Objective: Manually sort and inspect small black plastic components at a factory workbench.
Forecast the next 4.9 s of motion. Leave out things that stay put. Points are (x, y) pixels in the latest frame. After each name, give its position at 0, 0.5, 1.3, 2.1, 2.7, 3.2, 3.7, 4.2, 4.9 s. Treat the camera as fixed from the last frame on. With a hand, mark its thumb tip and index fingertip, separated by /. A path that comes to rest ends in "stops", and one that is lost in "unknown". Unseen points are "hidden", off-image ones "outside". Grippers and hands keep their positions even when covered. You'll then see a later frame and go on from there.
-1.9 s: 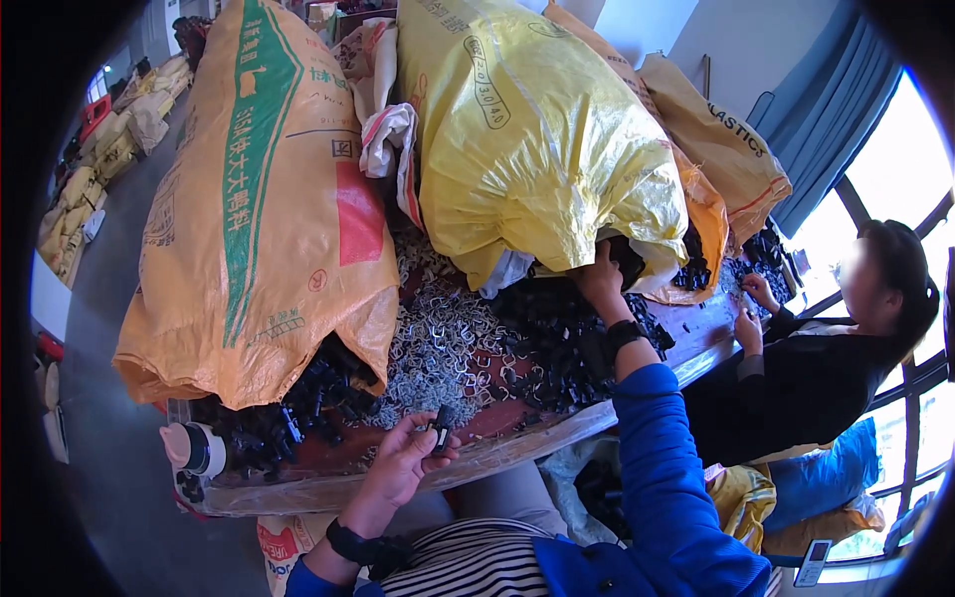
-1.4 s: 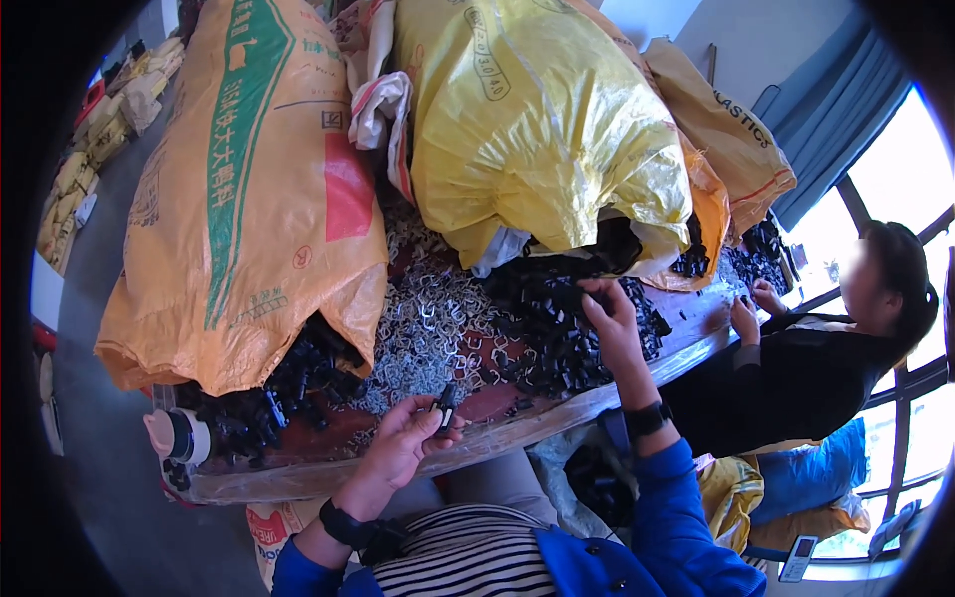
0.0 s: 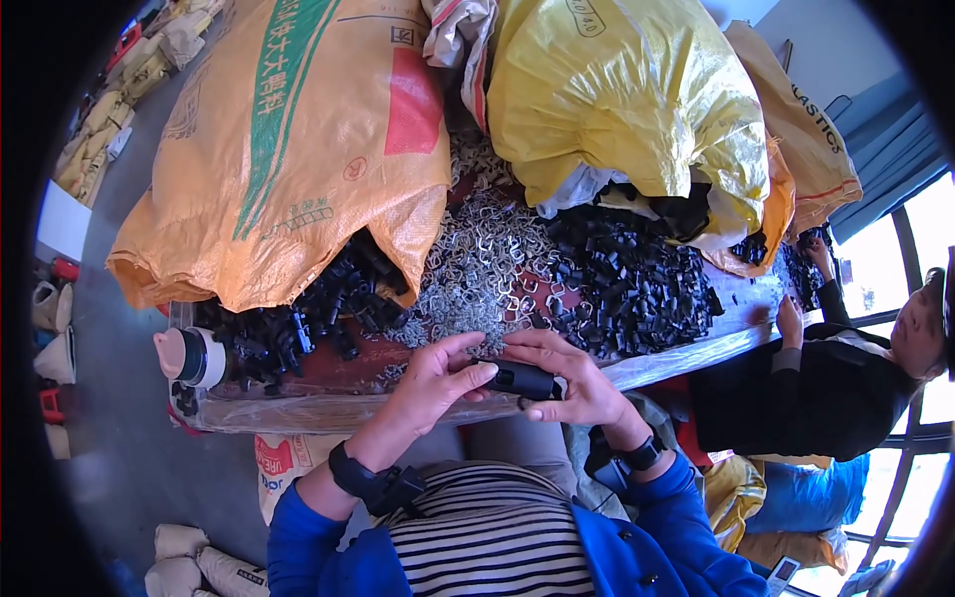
black cylindrical plastic insert: (483, 370) (485, 368) (489, 352) hidden hidden hidden hidden hidden hidden
black plastic handle with loop strap: (522, 381) (516, 384) (520, 377) (544, 386) (551, 428) (504, 433) hidden hidden hidden
black cylindrical plastic insert: hidden hidden hidden hidden hidden hidden hidden (377, 302) (423, 339)
left hand: (490, 366)/(488, 339) (499, 387)/(491, 338) (505, 380)/(491, 328) (477, 369)/(462, 323) (506, 348)/(509, 318) (509, 379)/(531, 348) (384, 314)/(391, 287) (371, 313)/(376, 285) (424, 350)/(422, 325)
right hand: (525, 412)/(514, 343) (530, 433)/(477, 348) (568, 374)/(486, 322) (584, 371)/(521, 346) (573, 427)/(525, 401) (508, 442)/(480, 410) (631, 437)/(637, 425) (530, 323)/(527, 315) (511, 346)/(512, 336)

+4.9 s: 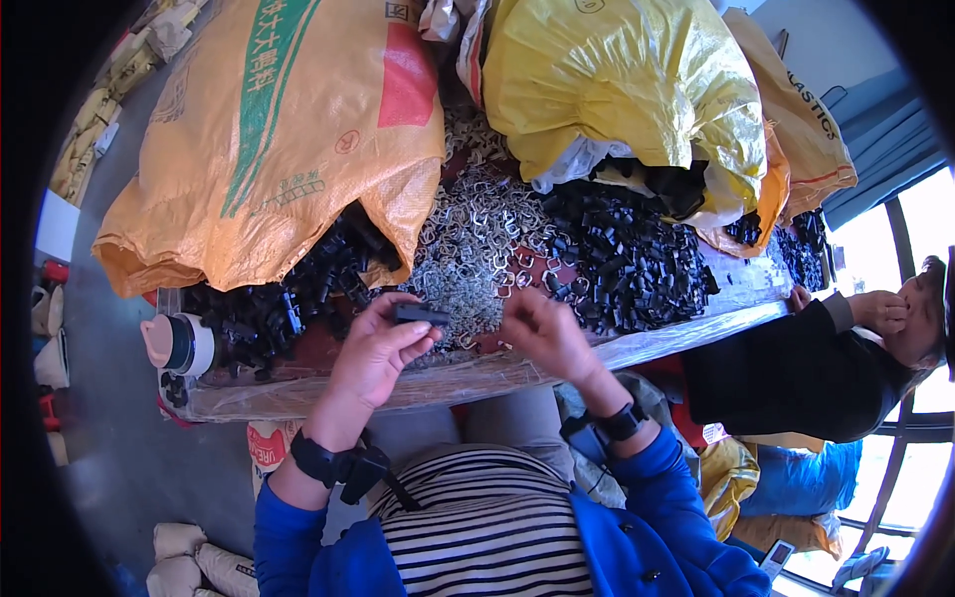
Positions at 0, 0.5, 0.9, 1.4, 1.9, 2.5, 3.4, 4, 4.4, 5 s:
black cylindrical plastic insert: (419, 315) (434, 318) (458, 343) (442, 322) (438, 324) (434, 318) (437, 322) (432, 316) (432, 320) (445, 309)
left hand: (421, 326)/(418, 301) (457, 325)/(463, 305) (472, 350)/(481, 329) (471, 333)/(466, 318) (472, 327)/(466, 328) (468, 319)/(465, 327) (470, 318)/(467, 329) (463, 314)/(463, 322) (464, 319)/(462, 326) (471, 314)/(475, 304)
right hand: (509, 322)/(510, 312) (470, 328)/(473, 320) (480, 330)/(481, 322) (476, 324)/(474, 310) (480, 323)/(473, 311) (478, 331)/(471, 337) (475, 334)/(474, 332) (476, 317)/(472, 325) (473, 323)/(470, 331) (492, 312)/(490, 318)

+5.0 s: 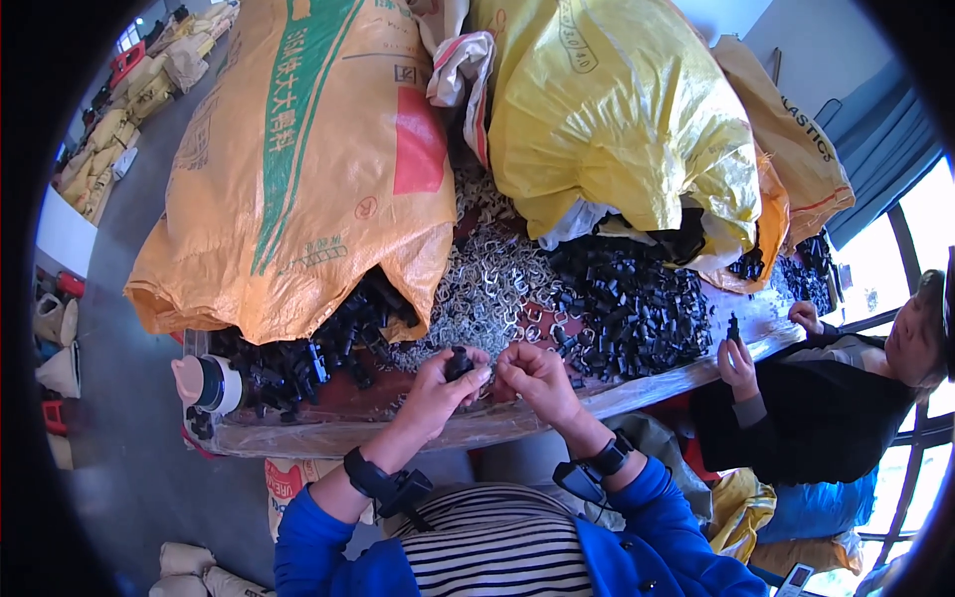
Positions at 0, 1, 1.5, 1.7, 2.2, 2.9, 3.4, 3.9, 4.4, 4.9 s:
black cylindrical plastic insert: (458, 364) (498, 398) (482, 372) (472, 358) (466, 354) (480, 354) (481, 351) (494, 385) (499, 399) (494, 399)
left hand: (482, 369)/(486, 359) (484, 405)/(501, 394) (467, 373)/(488, 368) (455, 360)/(475, 358) (445, 358)/(472, 346) (463, 363)/(479, 355) (463, 359)/(480, 351) (478, 389)/(495, 379) (486, 408)/(503, 398) (482, 410)/(499, 404)
right hand: (501, 367)/(500, 371) (498, 424)/(507, 418) (506, 348)/(505, 341) (519, 306)/(519, 291) (489, 395)/(488, 384) (488, 393)/(492, 384) (487, 387)/(493, 374) (503, 406)/(502, 398) (507, 420)/(506, 413) (502, 419)/(500, 413)

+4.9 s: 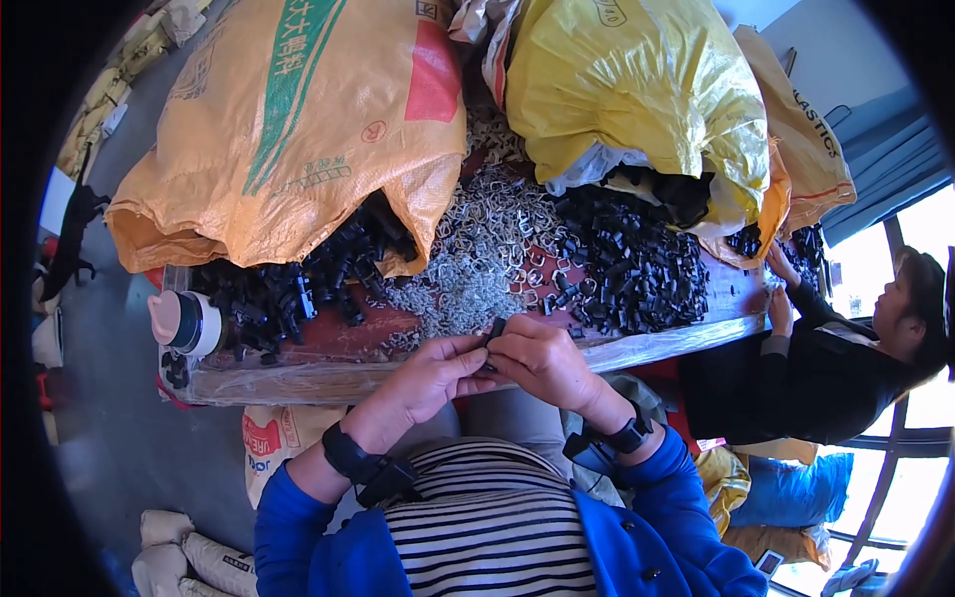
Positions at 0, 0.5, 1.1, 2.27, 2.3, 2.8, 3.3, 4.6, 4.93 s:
black cylindrical plastic insert: (494, 339) (488, 335) (489, 353) (493, 356) (493, 355) (494, 339) (463, 304) (495, 313) (499, 330)
left hand: (480, 350)/(498, 346) (472, 346)/(490, 342) (479, 366)/(495, 354) (478, 364)/(491, 355) (479, 364)/(491, 355) (478, 346)/(492, 343) (445, 310)/(463, 304) (478, 324)/(492, 314) (481, 340)/(496, 331)
right hand: (501, 361)/(500, 354) (507, 374)/(495, 351) (498, 394)/(491, 365) (504, 396)/(495, 371) (504, 396)/(495, 370) (510, 384)/(507, 345) (519, 232)/(520, 221) (515, 318)/(517, 318) (512, 343)/(518, 338)

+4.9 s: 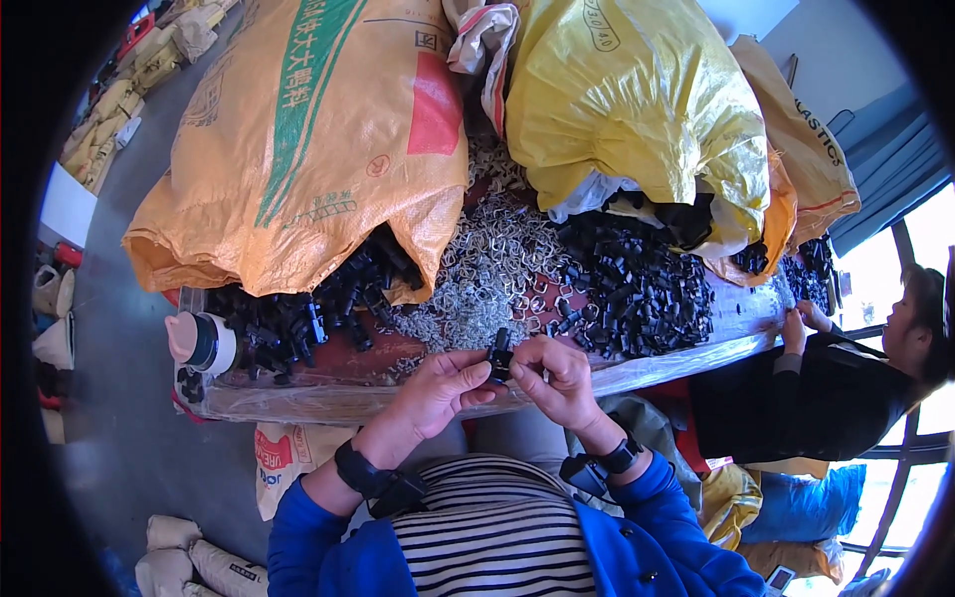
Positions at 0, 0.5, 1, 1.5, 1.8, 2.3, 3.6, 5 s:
black cylindrical plastic insert: (500, 357) (494, 367) (446, 342) (442, 316) (472, 332) (482, 333) (487, 342) (505, 341)
small cream ring clip: hidden hidden hidden (506, 238) (494, 340) (492, 342) hidden (506, 350)
left hand: (483, 367)/(498, 358) (481, 379)/(494, 372) (433, 352)/(449, 351) (429, 334)/(445, 327) (455, 344)/(471, 335) (468, 342)/(480, 334) (475, 355)/(486, 346) (494, 353)/(504, 344)
right hand: (512, 370)/(517, 365) (501, 389)/(508, 376) (507, 222)/(503, 208) (507, 242)/(504, 232) (495, 343)/(484, 333) (496, 360)/(488, 340) (488, 346)/(498, 339) (541, 344)/(536, 322)

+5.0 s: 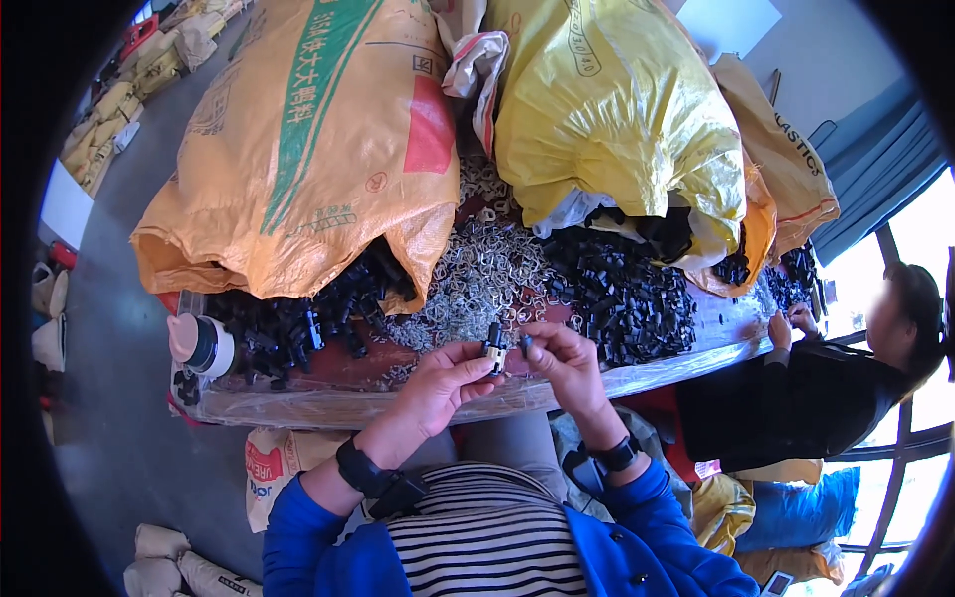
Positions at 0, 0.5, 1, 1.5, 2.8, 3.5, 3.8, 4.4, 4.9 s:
black cylindrical plastic insert: (494, 348) (499, 359) (500, 344) (505, 373) (255, 379) (417, 348) (460, 339) (468, 351) (467, 353)
small cream ring clip: (495, 357) (495, 362) (498, 354) hidden (261, 387) (421, 357) (461, 350) (469, 364) (466, 363)
small black plastic button: (525, 345) (505, 367) (511, 350) hidden hidden hidden hidden (494, 376) (476, 366)
left hand: (484, 358)/(493, 351) (483, 367)/(498, 363) (486, 353)/(498, 349) (495, 375)/(504, 365) (261, 399)/(254, 381) (413, 368)/(412, 341) (456, 358)/(457, 337) (462, 372)/(466, 348) (460, 372)/(467, 354)
right hand: (529, 350)/(523, 330) (500, 376)/(507, 350) (508, 351)/(510, 341) (517, 366)/(514, 354) (360, 383)/(352, 365) (549, 345)/(550, 336) (540, 346)/(540, 337) (502, 379)/(494, 379) (471, 382)/(483, 387)

